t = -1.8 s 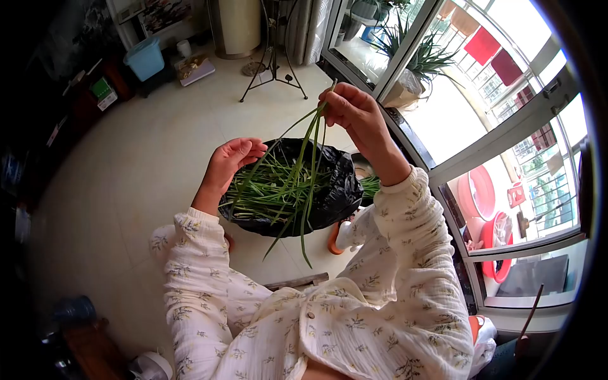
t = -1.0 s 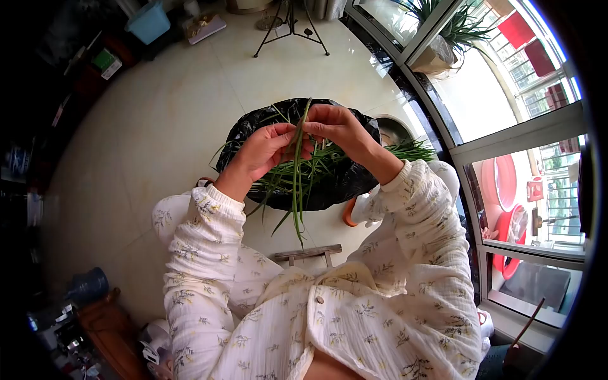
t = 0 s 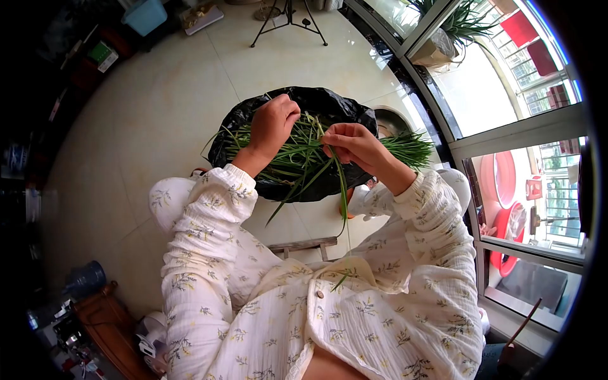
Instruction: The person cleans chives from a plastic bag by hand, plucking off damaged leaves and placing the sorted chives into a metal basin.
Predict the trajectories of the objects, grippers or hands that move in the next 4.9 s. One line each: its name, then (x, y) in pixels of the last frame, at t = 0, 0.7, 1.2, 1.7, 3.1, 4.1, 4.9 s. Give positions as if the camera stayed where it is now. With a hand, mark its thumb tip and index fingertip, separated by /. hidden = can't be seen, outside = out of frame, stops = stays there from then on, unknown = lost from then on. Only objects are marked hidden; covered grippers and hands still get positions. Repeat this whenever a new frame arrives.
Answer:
green chive stalk: (339, 171) (331, 169) (326, 172) (339, 171) (359, 114) (452, 110) (395, 149)
left hand: (297, 114)/(293, 113) (314, 129)/(315, 127) (308, 126)/(313, 126) (287, 129)/(285, 122) (326, 164)/(328, 181) (283, 130)/(286, 118) (283, 113)/(287, 97)
right hand: (327, 136)/(329, 145) (318, 139)/(319, 146) (319, 131)/(309, 144) (329, 128)/(321, 141) (414, 59)/(401, 56) (426, 102)/(426, 101) (374, 145)/(374, 144)

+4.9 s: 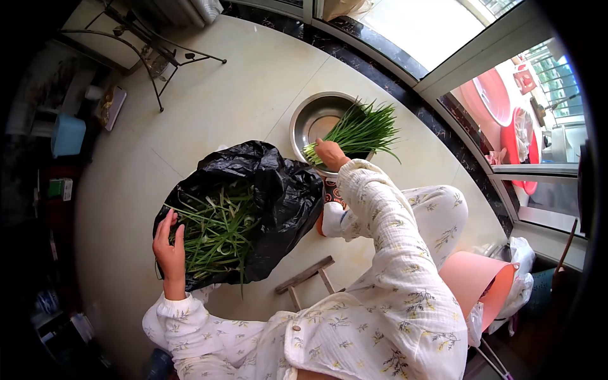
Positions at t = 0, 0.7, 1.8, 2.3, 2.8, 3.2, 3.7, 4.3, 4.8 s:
green chive stalk: hidden hidden (149, 306) (178, 306) (207, 281) (213, 278) (241, 277) (253, 268) (237, 291)
left hand: (180, 227)/(172, 210) (164, 275)/(163, 272) (144, 278)/(139, 265) (142, 296)/(149, 276) (189, 270)/(190, 264) (185, 260)/(189, 260) (182, 248)/(181, 248) (181, 234)/(179, 234) (176, 252)/(184, 245)
right hand: (320, 150)/(321, 148) (183, 277)/(182, 273) (121, 291)/(124, 285) (128, 263)/(136, 261) (166, 258)/(175, 254) (191, 267)/(197, 260) (204, 262)/(210, 265) (220, 263)/(227, 267) (205, 273)/(212, 278)

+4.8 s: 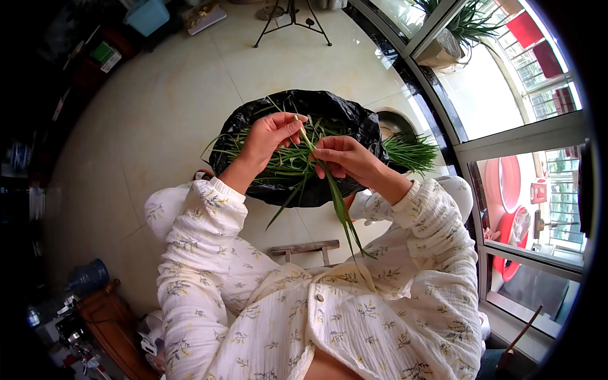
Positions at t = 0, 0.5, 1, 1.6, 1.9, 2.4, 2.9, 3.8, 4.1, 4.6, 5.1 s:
green chive stalk: (332, 182) (333, 144) (342, 112) (346, 106) (347, 103) (352, 93) (355, 90) (358, 90) (359, 91) (354, 95) (369, 93)
left hand: (299, 121)/(305, 122) (286, 105)/(315, 114) (314, 147)/(338, 163) (313, 160)/(324, 165) (310, 157)/(318, 167) (290, 136)/(296, 139) (281, 131)/(279, 127) (300, 148)/(305, 144) (286, 125)/(295, 127) (292, 143)/(285, 114) (292, 125)/(298, 128)
right hand: (317, 150)/(317, 160) (339, 90)/(322, 104) (373, 55)/(356, 60) (386, 49)/(369, 51) (391, 48)/(374, 49) (414, 49)/(400, 46) (420, 50)/(405, 47) unknown

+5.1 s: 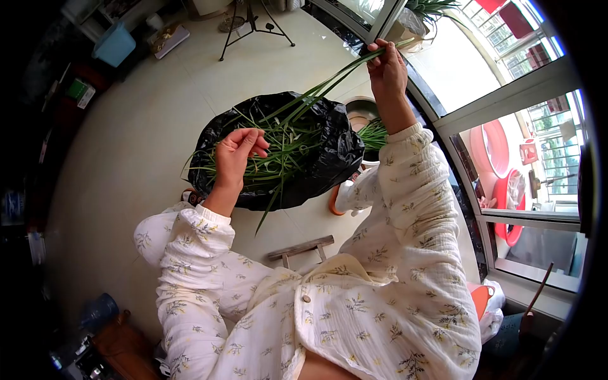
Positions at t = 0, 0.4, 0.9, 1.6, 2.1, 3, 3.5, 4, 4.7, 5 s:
green chive stalk: (328, 85) (418, 67) (386, 136) hidden hidden hidden hidden hidden hidden hidden
thick green chive stalk: hidden hidden hidden hidden hidden (223, 100) (272, 172) (275, 170) (314, 164) (324, 169)
left hand: (255, 130)/(262, 133) (248, 144)/(247, 148) (255, 135)/(254, 123) (222, 146)/(217, 147) (210, 210)/(210, 210) (200, 151)/(200, 144) (248, 145)/(257, 137) (259, 140)/(264, 144) (252, 133)/(247, 133) (282, 120)/(286, 119)
right hand: (392, 43)/(378, 40) (414, 69)/(415, 68) (368, 138)/(368, 138) (341, 80)/(339, 76) (237, 182)/(233, 180) (246, 20)/(244, 18) (262, 103)/(271, 112) (263, 131)/(267, 136) (297, 119)/(297, 132) (302, 128)/(301, 140)

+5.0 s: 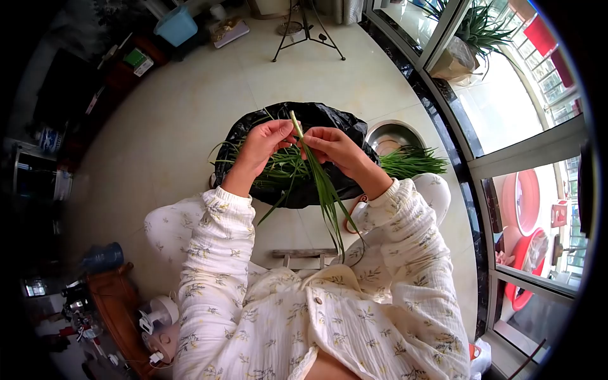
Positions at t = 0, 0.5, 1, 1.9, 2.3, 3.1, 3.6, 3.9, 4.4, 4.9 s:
thick green chive stalk: (320, 179) (327, 181) (325, 180) (342, 136) (354, 135) (359, 136) (365, 129) (366, 132) (370, 131) (369, 117)
left hand: (291, 126)/(298, 126) (292, 131)/(299, 129) (289, 137)/(282, 132) (310, 152)/(336, 164) (304, 177)/(327, 188) (291, 178)/(296, 182) (270, 160)/(266, 148) (283, 171)/(287, 167) (292, 177)/(297, 176) (258, 153)/(273, 155)
right hand: (306, 136)/(303, 147) (307, 148)/(308, 153) (313, 139)/(307, 150) (376, 92)/(364, 92) (398, 88)/(388, 87) (408, 90)/(396, 88) (423, 91)/(413, 87) (423, 91)/(413, 87) (427, 92)/(418, 88) (428, 93)/(419, 88)

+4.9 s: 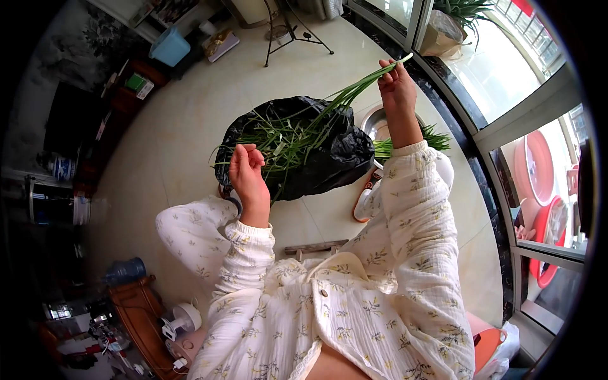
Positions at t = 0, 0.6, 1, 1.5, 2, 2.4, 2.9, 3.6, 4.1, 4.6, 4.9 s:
thick green chive stalk: (346, 99) (351, 97) (350, 96) (353, 97) (349, 99) (346, 105) (424, 77) (413, 146) hidden hidden hidden
left hand: (239, 147)/(254, 147) (278, 167)/(276, 160) (248, 156)/(258, 162) (271, 153)/(271, 141) (284, 147)/(295, 145) (287, 165)/(293, 169) (255, 153)/(261, 154) (230, 134)/(232, 126) (229, 133)/(231, 128) (233, 188)/(235, 186) (227, 195)/(226, 194)
right hand: (399, 63)/(390, 61) (410, 64)/(401, 60) (404, 65)/(394, 63) (409, 65)/(399, 62) (408, 65)/(398, 61) (411, 66)/(401, 63) (484, 60)/(476, 56) (391, 147)/(391, 147) (380, 124)/(382, 119) (248, 169)/(250, 167) (249, 177)/(249, 175)

